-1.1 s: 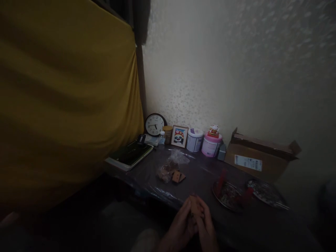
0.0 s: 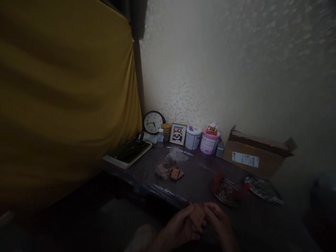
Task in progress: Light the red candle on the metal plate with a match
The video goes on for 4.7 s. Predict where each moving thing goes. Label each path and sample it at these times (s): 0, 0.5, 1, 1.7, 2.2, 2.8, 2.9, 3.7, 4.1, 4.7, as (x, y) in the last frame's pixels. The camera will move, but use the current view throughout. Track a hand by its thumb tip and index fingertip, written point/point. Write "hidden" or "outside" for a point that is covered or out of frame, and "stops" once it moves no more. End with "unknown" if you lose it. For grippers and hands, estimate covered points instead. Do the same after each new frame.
small brown matchbox: (197, 216) (195, 218) (193, 220) (194, 223) (194, 224) (193, 224) (193, 224) (194, 226) (194, 226) (188, 211)
wooden matchstick: hidden hidden hidden hidden hidden hidden hidden hidden (199, 223) (207, 208)
left hand: (191, 204)/(204, 211) (192, 206)/(203, 213) (193, 206)/(202, 215) (196, 210)/(203, 219) (196, 211)/(200, 220) (198, 215)/(199, 211) (198, 215)/(199, 211) (198, 219)/(201, 216) (198, 220)/(200, 216) (189, 204)/(191, 199)
right hand: (204, 207)/(203, 207) (202, 210)/(200, 211) (200, 213)/(198, 215) (200, 215)/(198, 218) (199, 215)/(197, 219) (199, 217)/(197, 221) (199, 217)/(197, 222) (199, 221)/(198, 227) (203, 221)/(202, 227) (206, 213)/(206, 216)

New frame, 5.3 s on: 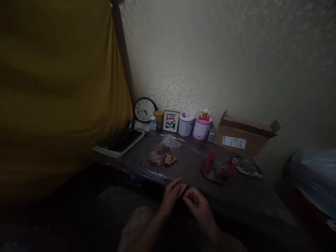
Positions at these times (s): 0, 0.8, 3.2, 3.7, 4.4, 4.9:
small brown matchbox: (182, 190) (182, 190) hidden (186, 210) (191, 201) (195, 196)
wooden matchstick: (185, 195) hidden hidden hidden hidden (198, 193)

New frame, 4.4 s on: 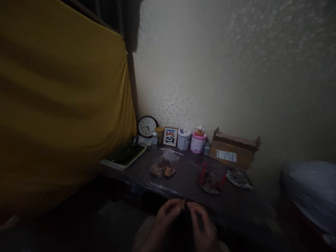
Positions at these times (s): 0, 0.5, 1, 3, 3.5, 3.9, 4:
small brown matchbox: (184, 205) (187, 200) (185, 200) (171, 209) (171, 212) stops
wooden matchstick: hidden (190, 199) (188, 200) hidden (207, 185) (210, 180) (210, 179)
left hand: (179, 209)/(182, 204) (181, 202)/(182, 198) (182, 201)/(182, 197) (166, 209)/(170, 206) (165, 213)/(169, 209) stops
right hand: (193, 212)/(189, 209) (197, 205)/(194, 201) (195, 205)/(191, 201) unknown

